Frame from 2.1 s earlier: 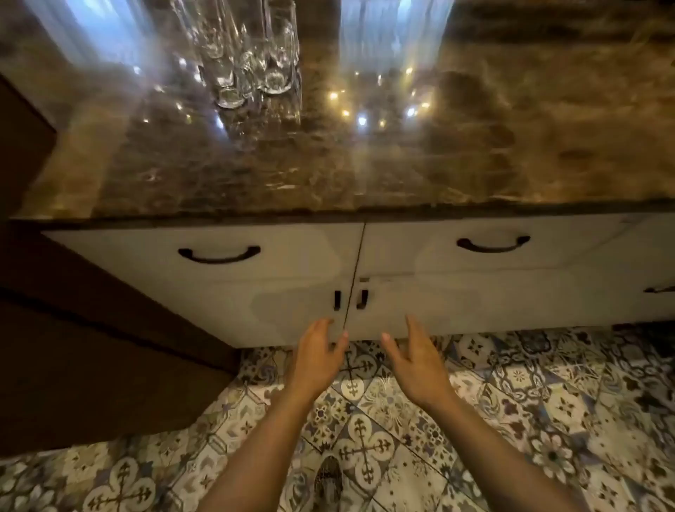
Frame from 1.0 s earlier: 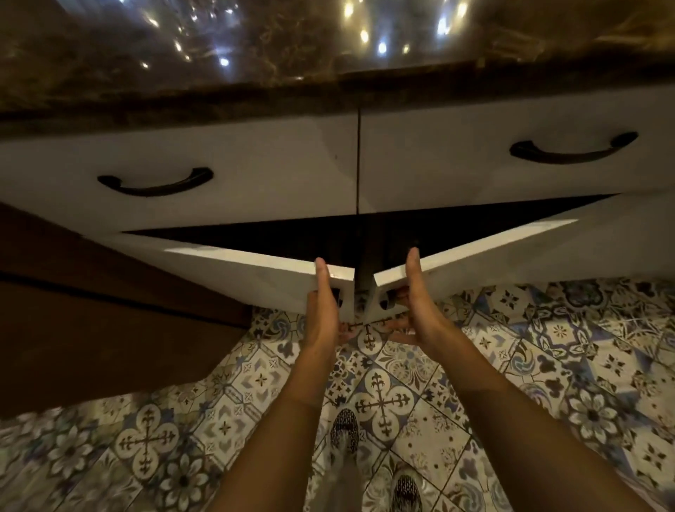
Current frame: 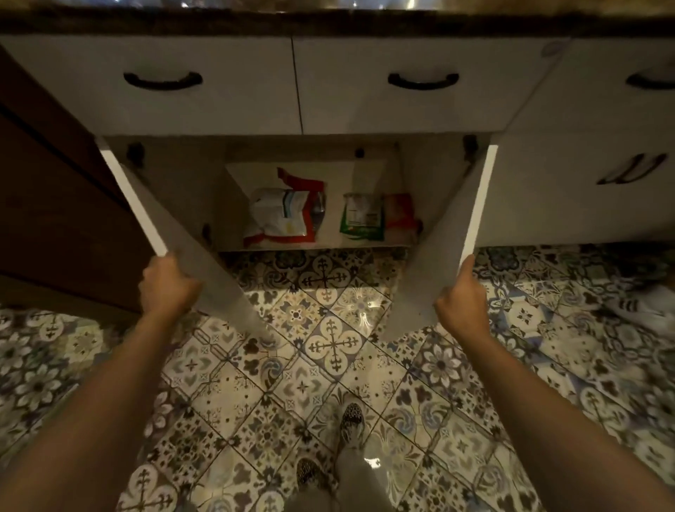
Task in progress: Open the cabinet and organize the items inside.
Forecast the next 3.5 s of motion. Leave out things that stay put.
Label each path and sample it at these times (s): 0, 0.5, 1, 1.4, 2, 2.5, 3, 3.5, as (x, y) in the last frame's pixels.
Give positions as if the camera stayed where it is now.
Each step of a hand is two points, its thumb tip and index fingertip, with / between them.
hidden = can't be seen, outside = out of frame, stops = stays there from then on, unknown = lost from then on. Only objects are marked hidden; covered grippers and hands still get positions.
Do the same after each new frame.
white cabinet door: (185, 243) (161, 264) (153, 250) stops
white cabinet door: (443, 248) (463, 255) (483, 254) stops
large red and white soy milk bag: (287, 211) (287, 211) (287, 211) (287, 211) (287, 211) (287, 211) (284, 211) (268, 200)
left hand: (194, 281)/(178, 252) (130, 326)/(127, 309) (216, 304)/(205, 276) (265, 258)/(249, 243) (250, 241)/(237, 237) (280, 236)/(261, 218) (292, 235)/(273, 216) (275, 215)/(257, 210)
right hand: (447, 294)/(470, 257) (492, 321)/(507, 296) (449, 302)/(469, 263) (372, 258)/(380, 221) (319, 244)/(327, 220) (302, 255)/(313, 257) (297, 225)/(298, 219) (274, 208)/(272, 201)

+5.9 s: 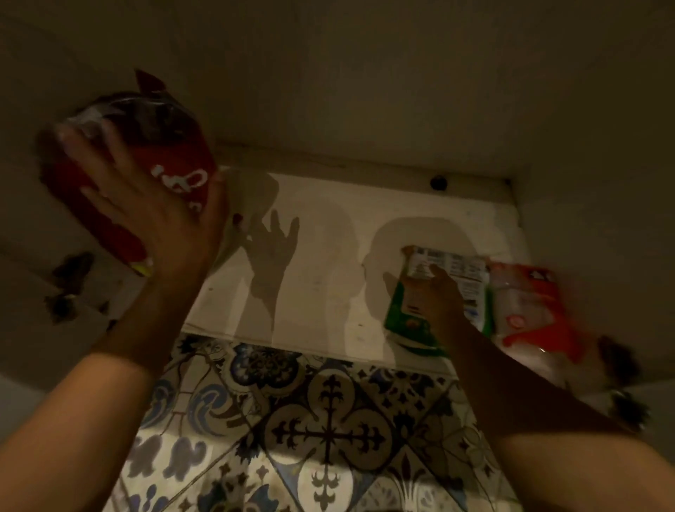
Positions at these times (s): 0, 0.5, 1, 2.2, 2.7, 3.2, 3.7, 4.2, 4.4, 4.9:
green oatmeal pouch: (441, 299) (440, 297) (439, 297) (367, 252) (299, 253) (265, 261) (252, 272) (254, 277) (250, 275) (248, 289)
small red and clear packet: (530, 315) (530, 315) (530, 315) (530, 315) (530, 315) (530, 315) (530, 315) (530, 315) (530, 315) (524, 302)
right hand: (401, 279)/(421, 267) (448, 315)/(465, 312) (461, 335)/(488, 334) (419, 270)/(409, 265) (342, 270)/(335, 264) (304, 290)/(296, 284) (276, 312)/(278, 307) (300, 303)/(297, 310) (337, 281)/(346, 271) (505, 284)/(521, 280)

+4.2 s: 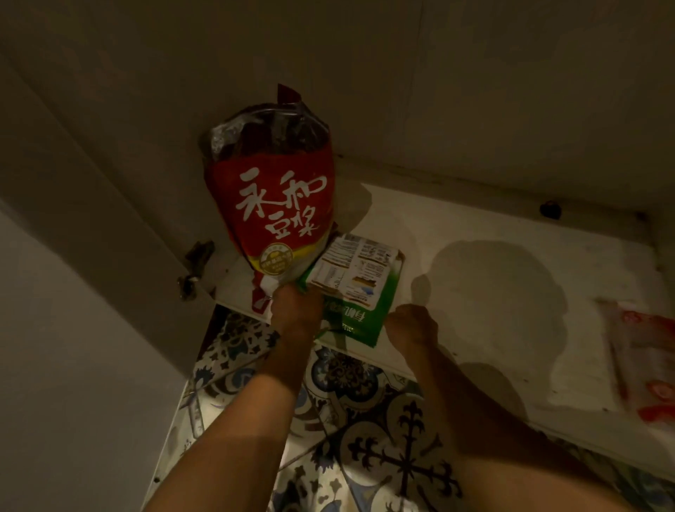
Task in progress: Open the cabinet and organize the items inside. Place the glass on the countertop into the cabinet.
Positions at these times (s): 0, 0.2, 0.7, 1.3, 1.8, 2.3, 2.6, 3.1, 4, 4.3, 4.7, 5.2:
green oatmeal pouch: (351, 285) (350, 283) (337, 298) stops
small red and clear packet: (646, 361) (646, 361) (662, 368) (628, 350) (551, 282) (443, 244) (383, 246) (346, 255) (334, 233) stops
left hand: (311, 288)/(306, 295) (384, 289)/(378, 287) (602, 325)/(560, 302) (636, 367)/(624, 349) (554, 287)/(520, 271) (428, 264)/(409, 249) (358, 260)/(346, 254) (324, 274)/(319, 261) (280, 297)/(266, 264) (51, 130)/(86, 144) unknown
right hand: (394, 319)/(389, 326) (438, 303)/(446, 294) (659, 342)/outside (666, 344)/outside (596, 292)/(585, 307) (465, 255)/(469, 251) (379, 280)/(387, 257) (334, 286)/(357, 261) (319, 315)/(361, 274) (182, 208)/(309, 243) unknown

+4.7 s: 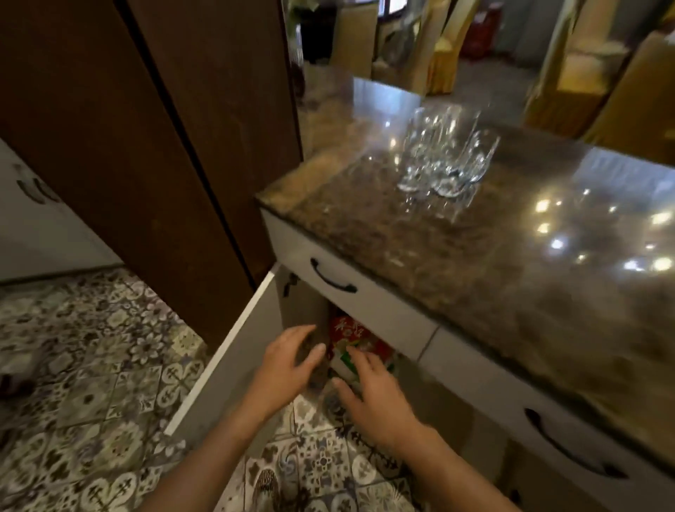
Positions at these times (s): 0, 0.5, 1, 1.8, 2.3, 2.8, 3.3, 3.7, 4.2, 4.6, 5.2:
clear glass mug with handle: (420, 137) (420, 137) (420, 137) (419, 132) (422, 137) (392, 113) (355, 164) (346, 188) (343, 196) (345, 192) (344, 198)
clear glass mug with handle: (451, 171) (451, 171) (451, 171) (454, 169) (460, 173) (461, 188) (436, 211) (388, 210) (379, 212) (380, 210) (383, 209)
left hand: (325, 344)/(319, 324) (422, 219)/(415, 199) (422, 125)/(420, 114) (410, 133)/(434, 105) (414, 133)/(442, 109) (392, 117)/(407, 86) (353, 162)/(378, 132) (338, 189)/(371, 152) (333, 195)/(365, 162) (334, 192)/(367, 159) (379, 144)/(393, 114)
right hand: (335, 376)/(348, 341) (458, 247)/(469, 207) (467, 158)/(491, 131) (443, 171)/(459, 132) (439, 170)/(465, 136) (443, 183)/(471, 150) (451, 217)/(422, 170) (405, 203)/(358, 183) (403, 192)/(354, 182) (408, 192)/(355, 178) (421, 186)/(406, 116)

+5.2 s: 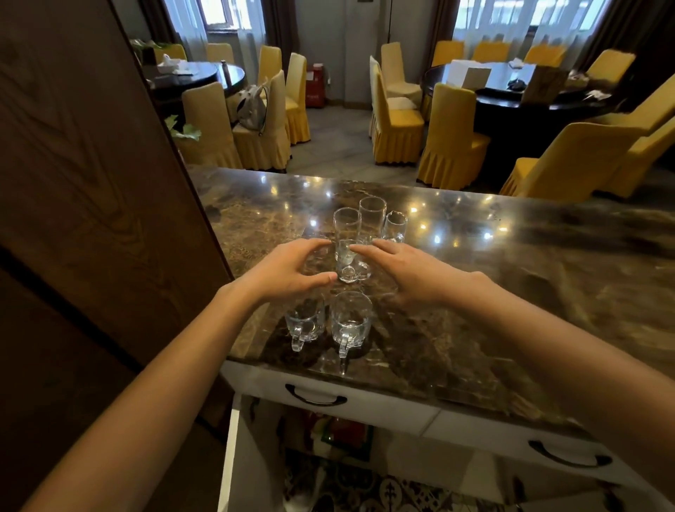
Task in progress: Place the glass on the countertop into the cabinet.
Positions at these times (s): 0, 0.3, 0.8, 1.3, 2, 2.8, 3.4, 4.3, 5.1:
tall clear glass tumbler: (347, 229) (347, 229) (347, 229) (347, 229) (343, 222) (372, 218) (395, 297) (392, 319) (390, 325)
tall clear glass tumbler: (371, 220) (371, 220) (371, 220) (371, 220) (368, 217) (437, 224) (435, 303) (433, 328) (433, 336)
left hand: (337, 275)/(333, 238) (355, 256)/(345, 224) (356, 239)/(342, 197) (358, 236)/(349, 200) (356, 228)/(348, 200) (389, 220)/(381, 181) (408, 313)/(414, 270) (406, 336)/(410, 287) (403, 250)/(399, 241)
right hand: (385, 297)/(349, 241) (392, 281)/(380, 217) (383, 240)/(379, 183) (376, 230)/(363, 179) (370, 224)/(360, 192) (427, 224)/(435, 184) (425, 309)/(427, 265) (419, 339)/(430, 294) (419, 256)/(421, 232)

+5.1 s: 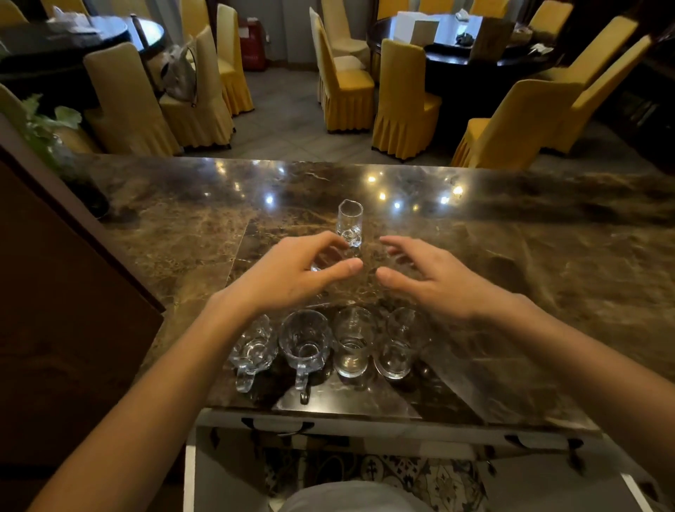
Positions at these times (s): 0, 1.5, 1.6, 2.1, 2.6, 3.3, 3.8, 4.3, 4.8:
small glass pitcher: hidden (298, 255) (299, 255) (328, 236) (441, 272) (457, 343) (459, 349) (467, 353) (467, 353)
small glass pitcher: (350, 224) (347, 223) (347, 223) (387, 220) (496, 272) (498, 346) stops
left hand: (359, 265)/(354, 248) (312, 260)/(311, 235) (313, 259)/(312, 234) (340, 242)/(340, 218) (455, 278)/(453, 243) (472, 355)/(470, 318) (476, 364)/(472, 323) (517, 328)/(500, 291) (445, 386)/(445, 374)
right hand: (379, 273)/(378, 234) (334, 223)/(342, 195) (334, 222)/(342, 197) (371, 217)/(381, 194) (478, 272)/(484, 242) (479, 350)/(483, 318) (476, 355)/(477, 322) (505, 350)/(507, 286) (540, 376)/(526, 368)

